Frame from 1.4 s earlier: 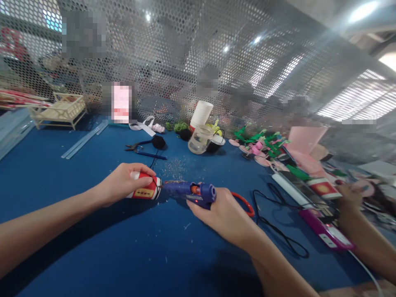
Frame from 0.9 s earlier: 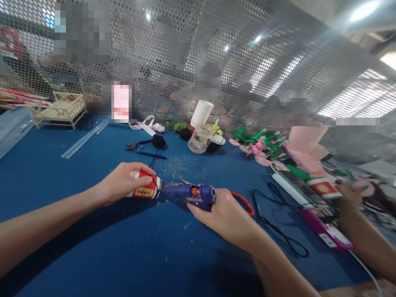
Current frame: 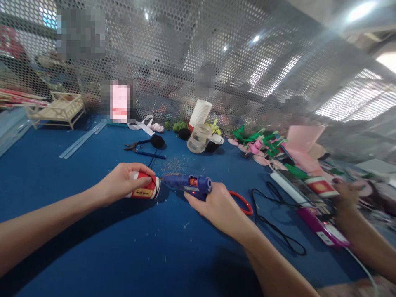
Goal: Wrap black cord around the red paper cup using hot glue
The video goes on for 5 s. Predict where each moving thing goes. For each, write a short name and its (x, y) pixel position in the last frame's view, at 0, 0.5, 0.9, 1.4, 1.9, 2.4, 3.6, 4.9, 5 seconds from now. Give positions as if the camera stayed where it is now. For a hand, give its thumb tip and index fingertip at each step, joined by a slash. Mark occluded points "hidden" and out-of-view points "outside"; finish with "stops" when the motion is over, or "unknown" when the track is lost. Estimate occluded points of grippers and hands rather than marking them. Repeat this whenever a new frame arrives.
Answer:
red paper cup: (144, 186) (144, 187) (144, 186) (147, 180) (149, 185) (147, 184) (149, 186) (143, 179) (141, 176)
blue hot glue gun: (191, 184) (193, 190) (195, 185) (197, 162) (209, 172) stops
black cord: (155, 181) (155, 181) (154, 181) (156, 176) (157, 177) (167, 175) (167, 178) (163, 168) (162, 168)
left hand: (154, 179)/(154, 177) (154, 178)/(154, 177) (154, 179)/(153, 177) (156, 177)/(157, 174) (155, 184)/(160, 179) (157, 180)/(154, 166) (157, 183)/(155, 168) (154, 167)/(149, 155) (152, 163)/(147, 153)
right hand: (189, 192)/(199, 200) (192, 199)/(201, 206) (191, 197)/(198, 201) (195, 163)/(197, 175) (166, 160)/(159, 172) (164, 163)/(161, 167) (165, 162)/(163, 171) (171, 156)/(171, 161) (174, 154)/(173, 165)

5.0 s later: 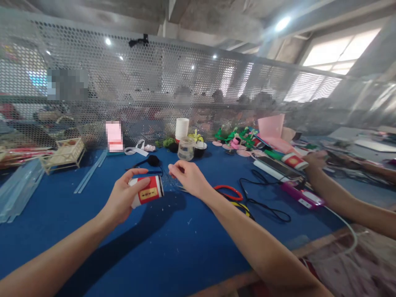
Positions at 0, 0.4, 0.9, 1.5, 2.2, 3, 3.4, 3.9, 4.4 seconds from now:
red paper cup: (147, 190) (145, 189) (151, 191) (156, 190) (158, 202) (153, 192) (150, 189) stops
blue hot glue gun: (193, 174) (193, 174) (193, 174) (193, 174) (193, 174) (192, 174) (188, 165) (184, 184) (183, 188)
black cord: (161, 181) (158, 183) (165, 184) (170, 184) (166, 192) (160, 187) (157, 185) stops
left hand: (153, 177)/(147, 172) (150, 177)/(146, 172) (157, 183)/(153, 176) (160, 182)/(161, 176) (163, 197)/(167, 189) (157, 188)/(160, 186) (154, 186)/(157, 184) (152, 188)/(156, 186) (151, 188)/(156, 186)
right hand: (167, 167)/(169, 177) (161, 190)/(160, 190) (167, 182)/(166, 186) (171, 185)/(173, 190) (172, 183)/(163, 181) (199, 182)/(197, 179) (187, 174)/(189, 175) (180, 195)/(186, 201) (181, 198)/(180, 198)

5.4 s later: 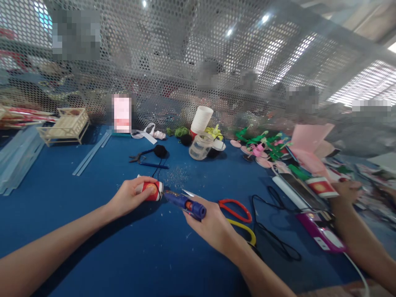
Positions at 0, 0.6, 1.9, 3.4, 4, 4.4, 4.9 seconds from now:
blue hot glue gun: (189, 205) (189, 205) (186, 194) (187, 205) (187, 201) (196, 186) (205, 169)
right hand: (188, 211)/(188, 213) (189, 209)/(189, 213) (187, 199)/(190, 205) (188, 211)/(191, 215) (189, 207)/(189, 211) (189, 195)/(193, 199) (199, 174)/(201, 181)

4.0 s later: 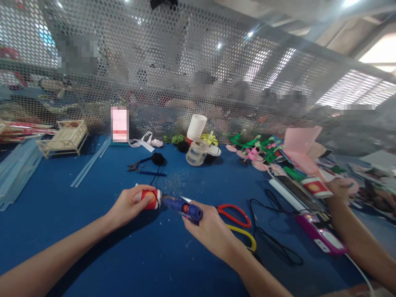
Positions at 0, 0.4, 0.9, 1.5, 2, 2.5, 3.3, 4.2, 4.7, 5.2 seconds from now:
red paper cup: (148, 198) (148, 197) (149, 197) (152, 202) (150, 202) (150, 205) (149, 205) (146, 201) (152, 187) (146, 180)
blue hot glue gun: (186, 209) (193, 193) (202, 175) (206, 186) stops
black cord: (156, 193) (155, 193) (156, 192) (159, 194) (164, 193) (165, 194) (165, 195) (163, 192) (169, 183) (160, 173)
left hand: (152, 195)/(156, 191) (152, 194)/(155, 191) (151, 195)/(155, 190) (154, 201)/(159, 195) (156, 196)/(157, 190) (157, 195)/(156, 190) (156, 198)/(157, 191) (153, 192)/(152, 185) (158, 174)/(158, 167) (148, 167)/(150, 161)
right hand: (188, 215)/(188, 219) (188, 202)/(192, 206) (197, 180)/(199, 187) (162, 182)/(162, 195) (163, 176)/(162, 181) (166, 172)/(167, 180) (163, 177)/(165, 185) (159, 182)/(164, 191) (163, 175)/(167, 182) (169, 170)/(168, 172)

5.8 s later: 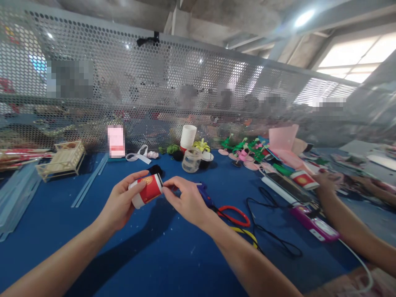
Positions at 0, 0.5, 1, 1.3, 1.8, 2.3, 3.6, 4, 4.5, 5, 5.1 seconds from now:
red paper cup: (146, 191) (149, 189) (150, 190) (147, 194) (147, 196) (147, 194) (153, 192) (154, 193) (155, 196) (152, 200) (152, 200)
blue hot glue gun: (204, 193) (204, 193) (204, 193) (204, 193) (204, 193) (204, 193) (204, 193) (199, 189) (197, 187) (190, 190) (187, 194)
black cord: (159, 183) (164, 184) (164, 187) (162, 188) (162, 188) (162, 188) (167, 188) (163, 191) (163, 194) (159, 198) (159, 197)
left hand: (149, 180)/(149, 172) (154, 189)/(154, 176) (155, 189)/(155, 177) (150, 182)/(151, 174) (150, 183)/(152, 174) (151, 183)/(152, 174) (156, 193)/(161, 183) (159, 193)/(163, 187) (160, 194)/(163, 192) (159, 195)/(160, 195) (158, 195)/(159, 194)
right hand: (165, 188)/(163, 189) (169, 186)/(166, 191) (168, 188)/(166, 194) (167, 191)/(164, 195) (166, 197)/(165, 199) (167, 195)/(165, 196) (174, 184)/(165, 173) (185, 173)/(176, 172) (202, 196)/(203, 194) (186, 200)/(185, 202) (183, 204)/(183, 207)

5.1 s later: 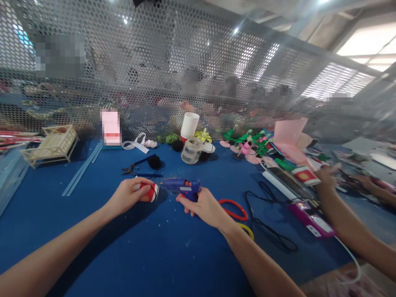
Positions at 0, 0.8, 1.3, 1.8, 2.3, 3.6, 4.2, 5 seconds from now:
blue hot glue gun: (184, 186) (181, 196) (182, 199) (182, 194) (182, 191) stops
right hand: (179, 197)/(180, 200) (181, 203)/(186, 209) (183, 203)/(186, 209) (182, 199)/(186, 205) stops

